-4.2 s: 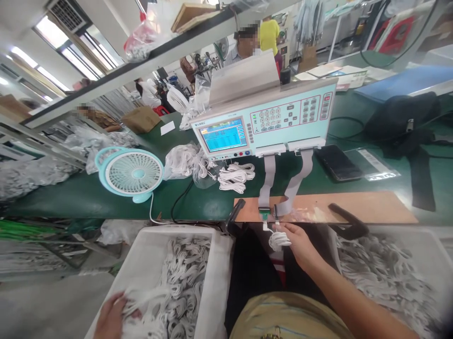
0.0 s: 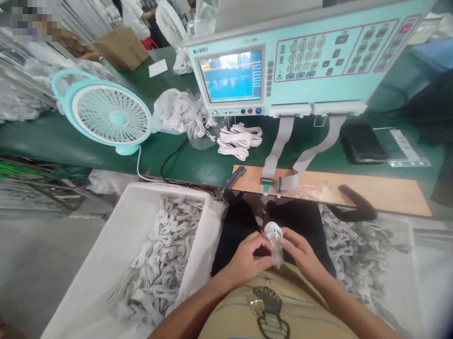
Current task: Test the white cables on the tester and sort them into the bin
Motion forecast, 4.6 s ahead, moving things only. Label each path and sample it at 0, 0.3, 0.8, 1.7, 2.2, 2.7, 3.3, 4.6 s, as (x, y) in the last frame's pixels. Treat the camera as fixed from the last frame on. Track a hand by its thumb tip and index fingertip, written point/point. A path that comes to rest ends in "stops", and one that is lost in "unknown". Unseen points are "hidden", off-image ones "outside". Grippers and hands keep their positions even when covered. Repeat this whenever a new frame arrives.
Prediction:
coiled white cable: (275, 242) (278, 249) (258, 241) (278, 220) (278, 221) (269, 215) stops
left hand: (272, 256)/(271, 249) (272, 242)/(271, 227) (261, 245)/(260, 237) (274, 208)/(271, 210) (271, 207)/(270, 217) (266, 199)/(265, 209) (267, 198)/(268, 207) (269, 195)/(265, 207)
right hand: (279, 238)/(273, 238) (280, 238)/(272, 238) (270, 245)/(261, 241) (279, 203)/(277, 208) (279, 200)/(278, 205) (278, 200)/(278, 204) (277, 200)/(275, 202) (277, 196)/(275, 205)

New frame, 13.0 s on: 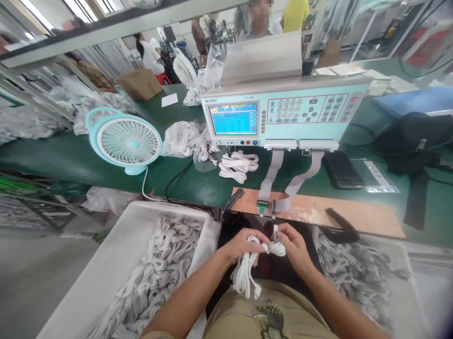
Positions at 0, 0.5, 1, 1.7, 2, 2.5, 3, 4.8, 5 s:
coiled white cable: (276, 248) (271, 236) (271, 236) (272, 237) (271, 233) (272, 237) (268, 242) hidden hidden
coiled white cable: (246, 271) (260, 255) (257, 251) (262, 251) (265, 249) (262, 251) (263, 258) hidden (277, 252)
coiled white cable: (238, 275) (248, 261) (240, 256) (247, 258) (252, 258) (247, 259) (250, 264) hidden (246, 271)
left hand: (264, 250)/(267, 246) (264, 228)/(263, 229) (264, 225)/(263, 227) (262, 221)/(262, 227) (263, 217)/(263, 226) (263, 215)/(264, 224) (266, 226)/(265, 232) unknown
right hand: (277, 234)/(278, 239) (271, 225)/(268, 228) (270, 223)/(268, 226) (271, 222)/(269, 223) (270, 222)/(268, 222) (272, 221)/(268, 222) (271, 231)/(270, 237) unknown

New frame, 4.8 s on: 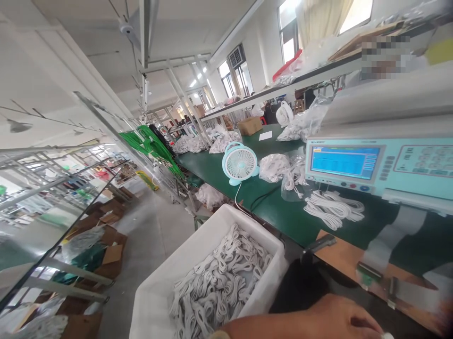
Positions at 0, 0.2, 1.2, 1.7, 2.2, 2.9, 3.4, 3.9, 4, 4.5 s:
coiled white cable: hidden outside (324, 321) (343, 329) (349, 338) outside outside outside outside outside

